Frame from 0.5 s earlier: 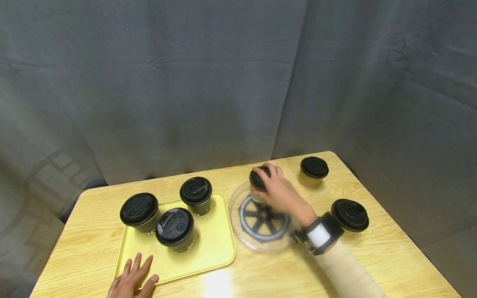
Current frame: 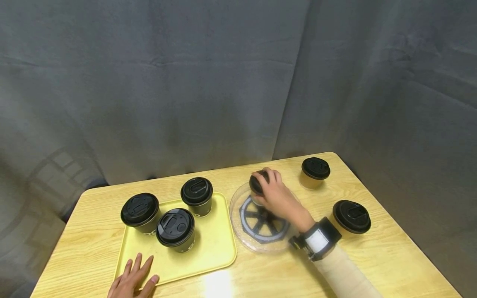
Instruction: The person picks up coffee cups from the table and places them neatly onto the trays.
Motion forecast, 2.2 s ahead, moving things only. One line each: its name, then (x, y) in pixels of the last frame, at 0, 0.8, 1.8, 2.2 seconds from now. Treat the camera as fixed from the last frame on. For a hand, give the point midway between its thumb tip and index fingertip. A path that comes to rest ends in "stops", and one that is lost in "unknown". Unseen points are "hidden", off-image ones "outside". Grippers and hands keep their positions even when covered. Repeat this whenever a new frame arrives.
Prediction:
right hand: (255, 185) (256, 186) (255, 188) (272, 176)

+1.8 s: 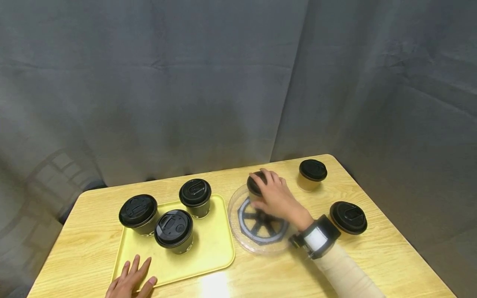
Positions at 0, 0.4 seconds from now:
right hand: (254, 190) (270, 178)

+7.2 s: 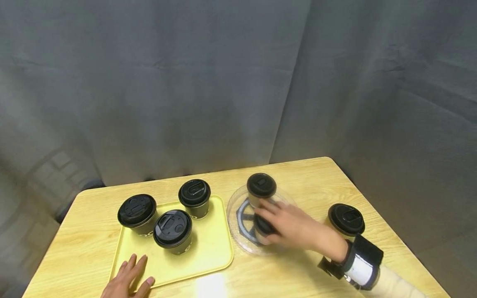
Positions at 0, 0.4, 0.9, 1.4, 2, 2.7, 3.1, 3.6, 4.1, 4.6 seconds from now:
brown paper coffee cup with black lid: (267, 226) (284, 217) stops
left hand: (149, 270) (124, 257) (155, 245) (183, 241) (220, 242) (240, 245) (248, 251) (257, 258) (257, 256) (245, 252)
right hand: (261, 227) (288, 219) (311, 217) (318, 214) (323, 212) (327, 210) (330, 211) (333, 211) (340, 216) (339, 216)

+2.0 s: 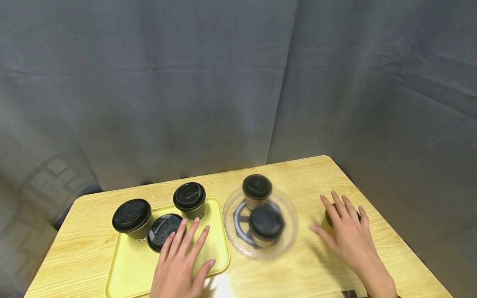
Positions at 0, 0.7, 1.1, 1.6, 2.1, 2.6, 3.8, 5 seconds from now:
brown paper coffee cup with black lid: (340, 220) (340, 220) (340, 220) (340, 220) (340, 222) (340, 222) (341, 221) (309, 216)
left hand: (213, 245) (235, 248) (243, 254) (253, 261) (253, 259) (241, 255) (228, 218) (232, 213)
right hand: (319, 213) (324, 210) (326, 211) (330, 211) (336, 216) (336, 216) (337, 219) (309, 217)

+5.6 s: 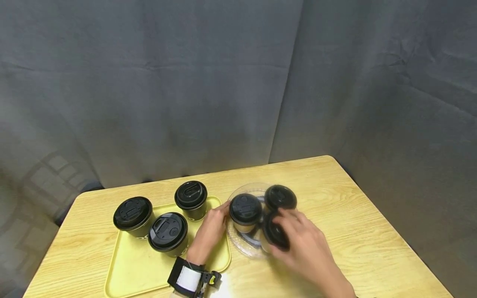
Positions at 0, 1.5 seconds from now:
right hand: (276, 237) (265, 237)

